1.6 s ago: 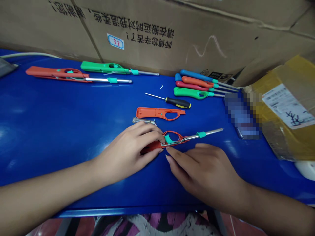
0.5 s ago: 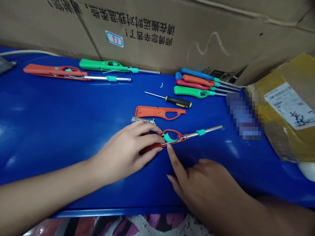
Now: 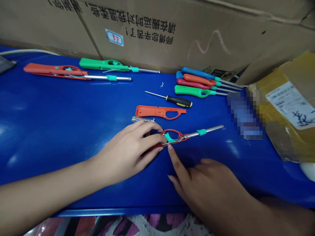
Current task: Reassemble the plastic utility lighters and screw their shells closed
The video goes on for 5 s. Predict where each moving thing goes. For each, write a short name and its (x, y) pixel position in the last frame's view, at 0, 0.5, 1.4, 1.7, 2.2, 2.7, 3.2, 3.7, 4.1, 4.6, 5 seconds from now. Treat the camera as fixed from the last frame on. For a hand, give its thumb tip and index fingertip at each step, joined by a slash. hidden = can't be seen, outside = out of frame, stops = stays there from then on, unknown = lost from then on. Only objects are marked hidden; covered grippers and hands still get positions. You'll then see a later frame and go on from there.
orange lighter body with metal nozzle: (175, 140) (175, 140) (174, 140) (174, 140) (174, 141) (174, 142) (175, 137) (177, 137) (179, 134) (181, 134) (178, 133)
left hand: (160, 146)/(166, 144) (160, 147)/(166, 143) (160, 148)/(165, 145) (161, 148)/(165, 145) (159, 149)/(165, 141) (159, 144)/(165, 144) (158, 146)/(170, 137) (153, 147)/(170, 137) (148, 150)/(176, 140) (157, 147)/(172, 135) (150, 125)/(149, 117)
right hand: (176, 178)/(168, 153) (175, 176)/(167, 150) (177, 150)/(174, 149) (174, 148)/(174, 147) (194, 143)/(187, 137) (186, 139)/(187, 141) (187, 135)/(186, 137) (185, 135)/(190, 139) (180, 131)/(187, 130) (183, 124)/(190, 125) (179, 137)/(176, 135)

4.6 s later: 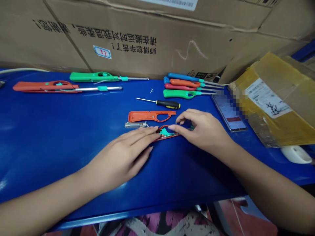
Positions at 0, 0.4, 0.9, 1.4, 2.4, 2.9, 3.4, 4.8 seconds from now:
orange lighter body with metal nozzle: (171, 134) (168, 133) (165, 134) stops
clear lighter fuel tank: (136, 125) (136, 125) (135, 125) (145, 142) (146, 142) stops
left hand: (150, 149)/(162, 136) (141, 129)/(140, 122) (137, 127)/(138, 125) (145, 145)/(151, 143) (149, 146)/(155, 140) (150, 146)/(155, 140) (151, 148)/(156, 141) (151, 148)/(158, 140)
right hand: (172, 125)/(179, 125) (169, 137)/(167, 136) (163, 140)/(163, 141) (162, 137)/(161, 140) (162, 141)/(163, 142) stops

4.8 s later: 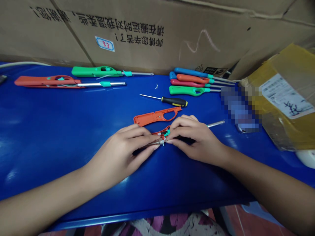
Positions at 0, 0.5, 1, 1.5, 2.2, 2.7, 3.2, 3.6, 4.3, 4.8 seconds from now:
orange lighter body with metal nozzle: (171, 132) (171, 133) (170, 133) (170, 133) (172, 133) (174, 134) (176, 135) (176, 135) (177, 136) (170, 135)
left hand: (157, 148)/(164, 140) (157, 148)/(163, 141) (159, 149)/(165, 141) (158, 148)/(164, 141) (157, 147)/(165, 141) (156, 142)/(162, 131) (157, 138)/(160, 131) (155, 147)/(165, 138) (160, 168)/(165, 143) (166, 170)/(162, 133)
right hand: (169, 140)/(169, 143) (169, 141)/(168, 143) (168, 140)/(169, 143) (168, 142)/(169, 142) (168, 141)/(170, 140) (166, 142)/(163, 128) (163, 137)/(164, 132) (176, 126)/(172, 128) (181, 118)/(181, 115) (178, 134)/(181, 133)

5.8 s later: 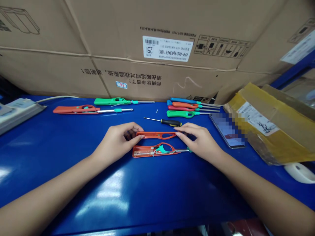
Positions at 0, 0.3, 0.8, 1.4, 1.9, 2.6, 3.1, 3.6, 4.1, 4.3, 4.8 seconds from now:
orange lighter body with metal nozzle: (164, 150) (164, 150) (168, 151) (166, 153) (166, 153) (169, 148) (170, 151) (171, 153) (172, 153) (173, 156) (173, 149)
orange lighter shell cover: (157, 135) (159, 138) (156, 147) (154, 151) (154, 151) (159, 147) (162, 152) (162, 155) (162, 155) (162, 156) (162, 146)
left hand: (144, 135)/(142, 135) (140, 136)/(144, 132) (147, 154)/(151, 146) (145, 159)/(148, 149) (145, 160)/(148, 151) (150, 155)/(154, 147) (153, 158)/(158, 151) (159, 159)/(162, 154) (159, 162)/(165, 151) (156, 163)/(162, 154) (154, 154)/(159, 146)
right hand: (177, 134)/(173, 131) (177, 144)/(175, 142) (176, 151)/(174, 151) (174, 154)/(175, 153) (175, 154)/(177, 153) (177, 150)/(180, 147) (176, 152)/(180, 152) (168, 154)/(170, 153) (171, 156)/(166, 145) (171, 159)/(166, 148) (179, 149)/(173, 142)

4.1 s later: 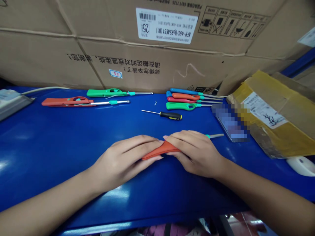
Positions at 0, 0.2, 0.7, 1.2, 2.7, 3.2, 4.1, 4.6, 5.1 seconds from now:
orange lighter body with metal nozzle: (171, 147) (171, 151) (172, 143) (171, 141) (167, 140) (167, 140) (168, 141) (174, 153) (174, 151)
orange lighter shell cover: (159, 150) (160, 151) (160, 141) (159, 138) (157, 138) (157, 139) (158, 139) (163, 151) (163, 151)
black and yellow screwdriver: (163, 114) (163, 114) (163, 114) (163, 114) (163, 114) (170, 116) (173, 113) (197, 115) (187, 124)
small silver screw: (155, 104) (155, 104) (155, 104) (155, 104) (155, 104) (155, 104) (154, 105) (155, 129) (153, 139)
left hand: (157, 158)/(163, 146) (154, 159)/(160, 150) (152, 149)/(157, 140) (149, 146)/(153, 137) (146, 144)/(151, 138) (146, 144)/(153, 137) (148, 145)/(155, 137) (155, 158)/(160, 145) (151, 142)/(154, 142)
right hand: (170, 151)/(165, 139) (170, 154)/(165, 143) (179, 143)/(172, 136) (183, 141)/(177, 135) (173, 129)/(174, 123) (177, 120)/(178, 119) (180, 117)/(181, 114) (216, 101)/(211, 103) (203, 110)/(198, 112)

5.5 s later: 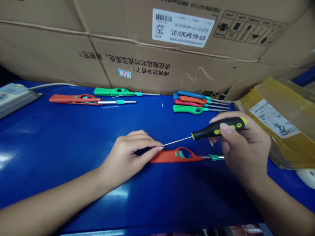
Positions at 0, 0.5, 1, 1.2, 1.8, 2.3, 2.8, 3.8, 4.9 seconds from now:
orange lighter body with metal nozzle: (185, 157) (186, 159) (186, 159) (186, 158) (185, 162) (180, 166) (177, 170) (175, 170) (173, 172)
orange lighter shell cover: (173, 156) (173, 157) (173, 158) (174, 157) (175, 169) (171, 169) (170, 172) (169, 172) (168, 172)
black and yellow screwdriver: (200, 134) (197, 143) (206, 142) (223, 132) (217, 135) (186, 177) (170, 182) (168, 180) (162, 188)
small silver screw: (161, 146) (162, 153) (166, 158) (176, 150) (172, 156) (151, 183) (143, 191) (144, 190) (140, 192)
left hand: (161, 149)/(166, 149) (163, 155)/(166, 156) (166, 165)/(169, 147) (161, 167)/(169, 153) (166, 181)/(169, 156) (167, 191)/(175, 168) (163, 190)/(167, 173) (164, 190)/(171, 172) (163, 189)/(167, 175)
right hand: (218, 124)/(213, 123) (206, 139)/(201, 134) (225, 126)/(218, 121) (249, 111)/(236, 109) (248, 111)/(233, 111) (196, 173)/(197, 154) (181, 173)/(182, 156) (176, 173)/(179, 157) (168, 181)/(175, 173)

